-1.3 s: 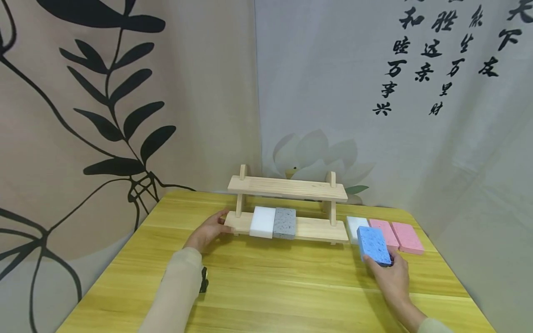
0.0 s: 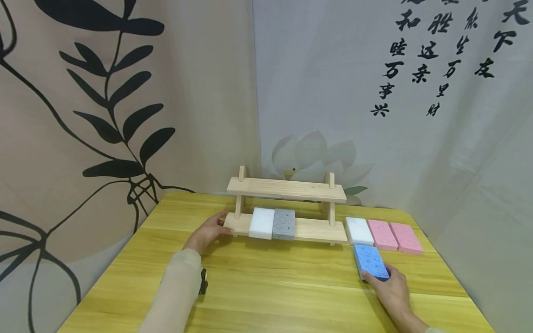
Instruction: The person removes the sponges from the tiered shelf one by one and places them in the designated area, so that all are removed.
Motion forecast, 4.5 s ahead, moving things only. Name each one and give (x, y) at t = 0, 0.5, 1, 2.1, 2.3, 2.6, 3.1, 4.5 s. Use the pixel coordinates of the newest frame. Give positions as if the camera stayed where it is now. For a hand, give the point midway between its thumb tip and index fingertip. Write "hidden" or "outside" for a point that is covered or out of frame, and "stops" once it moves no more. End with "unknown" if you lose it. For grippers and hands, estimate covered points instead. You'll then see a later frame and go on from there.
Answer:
right hand: (369, 268) (370, 264) (371, 255) (321, 222) (311, 219) (301, 220) (287, 223) (283, 227)

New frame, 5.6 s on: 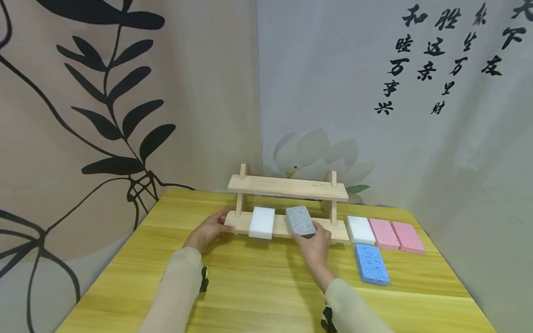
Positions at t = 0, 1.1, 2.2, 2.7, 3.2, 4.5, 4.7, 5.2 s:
gray sponge: (301, 221) (324, 229) (376, 233) (397, 239) (404, 252) (401, 267) stops
right hand: (298, 228) (324, 237) (375, 242) (397, 247) (404, 257) (403, 270) (404, 265) (392, 252)

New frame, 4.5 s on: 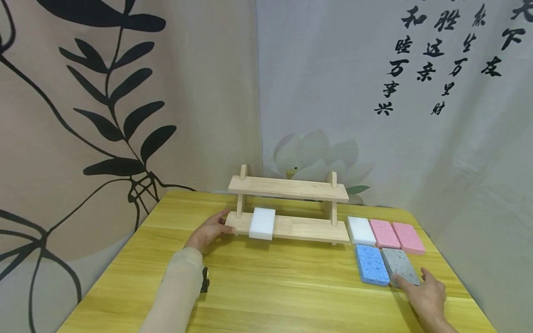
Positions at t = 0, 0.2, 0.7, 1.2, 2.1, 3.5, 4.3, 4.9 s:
right hand: (403, 270) (405, 266) (392, 253) (370, 240) (325, 225) (259, 226) (258, 227) (263, 227)

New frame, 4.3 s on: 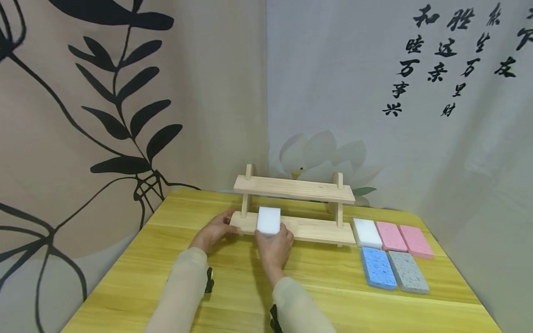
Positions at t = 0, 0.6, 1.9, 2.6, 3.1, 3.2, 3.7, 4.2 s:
white sponge: (269, 220) (272, 221) (308, 227) (336, 231) (362, 233) (366, 233) (393, 239) (415, 248)
right hand: (263, 227) (268, 228) (308, 232) (339, 236) (364, 238) (369, 239) (394, 246) (416, 254)

